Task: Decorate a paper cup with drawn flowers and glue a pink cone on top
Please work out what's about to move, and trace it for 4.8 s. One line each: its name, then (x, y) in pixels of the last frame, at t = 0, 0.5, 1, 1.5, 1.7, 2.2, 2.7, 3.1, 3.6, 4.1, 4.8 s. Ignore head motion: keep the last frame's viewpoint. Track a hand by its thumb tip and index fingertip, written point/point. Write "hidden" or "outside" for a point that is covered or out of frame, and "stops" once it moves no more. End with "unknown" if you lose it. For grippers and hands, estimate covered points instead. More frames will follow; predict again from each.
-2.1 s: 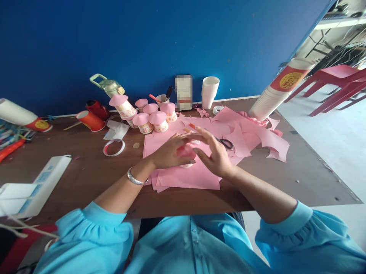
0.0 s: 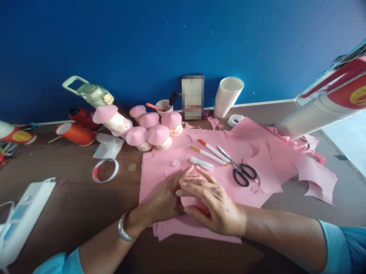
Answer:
paper cup with pink cone top: (192, 199) (191, 198) (201, 199) (197, 204) (195, 199) (195, 200) (194, 195) (198, 206) (196, 200) (192, 196) (195, 197)
left hand: (193, 205)/(194, 170) (196, 223)/(194, 161) (217, 211)/(225, 188) (182, 191)/(175, 172) (188, 189)/(178, 169) (193, 193)/(187, 180) (189, 211)/(180, 175) (205, 215)/(209, 179) (200, 196)/(204, 181) (196, 213)/(182, 166) (202, 206)/(191, 173)
right hand: (186, 207)/(178, 190) (224, 194)/(226, 160) (226, 191)/(234, 170) (196, 207)/(199, 177) (193, 205)/(195, 175) (193, 202)/(196, 171) (190, 206)/(193, 174) (211, 195)/(215, 171) (211, 186)/(206, 168) (216, 184)/(201, 168) (219, 195)/(199, 184)

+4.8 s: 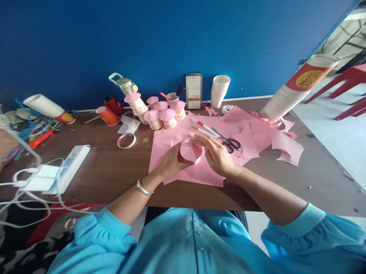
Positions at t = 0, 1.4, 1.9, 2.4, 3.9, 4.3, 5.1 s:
paper cup with pink cone top: (190, 151) (154, 99) (156, 100) (156, 100) (157, 100) (152, 96) (159, 95)
red pen-like craft tool: (164, 95) (164, 95) hidden hidden hidden (173, 83) (176, 94)
left hand: (196, 162)/(190, 141) (160, 106)/(151, 98) (160, 107)/(152, 99) (160, 108)/(153, 99) (159, 106)/(149, 96) (155, 102)/(144, 92) (160, 101)/(150, 91)
right hand: (207, 147)/(192, 134) (200, 151)/(190, 140) (200, 153)/(190, 147) (200, 154)/(190, 148) (200, 149)/(190, 142) (174, 91)/(168, 86) (177, 84)/(172, 87)

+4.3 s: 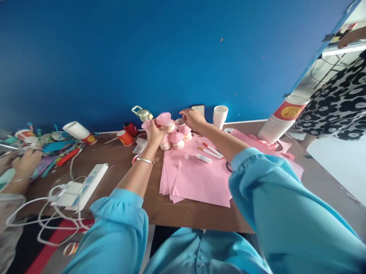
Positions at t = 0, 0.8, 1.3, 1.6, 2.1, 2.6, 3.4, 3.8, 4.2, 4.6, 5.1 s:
small translucent glue cap: (186, 156) (186, 156) (186, 156) (186, 156) (186, 156) (186, 156) (186, 156) (192, 150) (195, 149) (195, 151) (194, 155)
red pen-like craft tool: (183, 113) (185, 120) stops
left hand: (168, 128)/(159, 119) (172, 125)/(164, 118) (172, 129)/(164, 121) (170, 128)/(163, 120) (176, 153)/(172, 141) (185, 159)/(183, 152) (190, 159)/(188, 155) (194, 149)/(193, 148) (198, 153)/(196, 150) (199, 154)/(196, 153) (197, 158)/(193, 158)
right hand: (184, 119)/(178, 115) (186, 113)/(182, 114) (196, 127)/(193, 130) (206, 131)/(201, 132) (219, 153)/(213, 150) (210, 159)/(206, 153) (210, 158)/(206, 156) (209, 159)/(205, 156) (210, 159)/(204, 155) (211, 160)/(204, 155) (205, 163)/(201, 164)

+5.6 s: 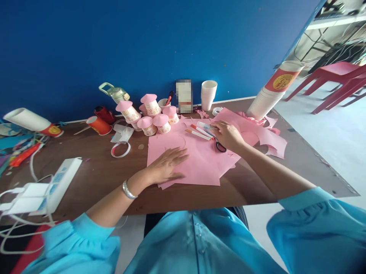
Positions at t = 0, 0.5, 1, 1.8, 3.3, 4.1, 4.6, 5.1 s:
small translucent glue cap: (195, 131) (206, 126) stops
tape roll with red core: (121, 150) (121, 150) (121, 150) (121, 148) (175, 164) (178, 167) stops
left hand: (185, 175)/(190, 157) (166, 173)/(168, 156) (168, 158)/(171, 149) (130, 152)/(129, 151) (166, 151)/(172, 148) (168, 152)/(169, 148) (171, 152)/(173, 153) (176, 172)/(180, 151)
right hand: (212, 129)/(208, 128) (205, 146)/(201, 142) (194, 155)/(191, 154) (190, 158)/(183, 153) (187, 169)/(179, 171) (203, 182)/(205, 186) (207, 183)/(206, 187) (205, 181)/(203, 183)

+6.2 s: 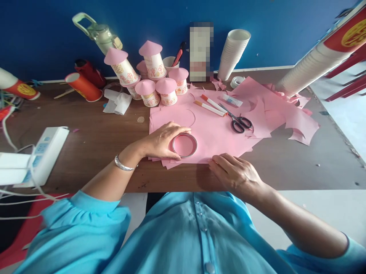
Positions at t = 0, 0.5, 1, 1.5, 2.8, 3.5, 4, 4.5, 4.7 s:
white marker with orange tip: (210, 108) (210, 108) (210, 108) (210, 108) (210, 108) (205, 111) (206, 113) (234, 94) (217, 106)
orange marker cap: (198, 103) (198, 103) (198, 103) (198, 103) (198, 103) (191, 110) hidden hidden hidden
left hand: (179, 160)/(193, 133) (169, 130)/(175, 122) (168, 130)/(177, 130) (168, 131)/(177, 130) (177, 122)/(179, 118) (193, 111)/(192, 111) (192, 123)/(183, 123) (173, 124)/(165, 126) (170, 127)/(165, 124)
right hand: (216, 164)/(213, 165) (211, 156)/(208, 158) (200, 151)/(201, 159) (199, 152)/(199, 159) (239, 96)/(236, 98) (215, 113)/(212, 111) (219, 107)/(213, 111) (245, 84)/(240, 97) (228, 97)/(226, 103)

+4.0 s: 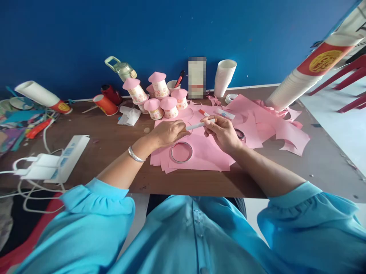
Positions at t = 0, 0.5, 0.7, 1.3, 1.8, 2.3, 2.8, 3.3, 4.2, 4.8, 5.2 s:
white marker with orange tip: (200, 125) (224, 109) (210, 119) (212, 121) (211, 121) (211, 122) (212, 122) (195, 125) (176, 131) (192, 133) (196, 133)
orange marker cap: hidden hidden hidden (170, 144) (171, 142) (170, 129) stops
left hand: (190, 133)/(182, 133) (174, 134)/(168, 135) (172, 137)/(167, 134) (192, 174)/(199, 156) (170, 141)/(166, 142) (171, 135)/(172, 133) (191, 192)/(199, 151) (190, 193)/(199, 152) (191, 189)/(199, 152) (188, 188)/(199, 152) (187, 190)/(198, 152)
right hand: (206, 121)/(204, 123) (231, 102)/(229, 112) (217, 112)/(217, 117) (216, 116)/(219, 119) (214, 117)/(216, 119) (214, 118)/(216, 121) (214, 118)/(218, 119) (190, 116)/(198, 121) (166, 125)/(178, 127) (188, 124)/(196, 131) (192, 126)/(200, 133)

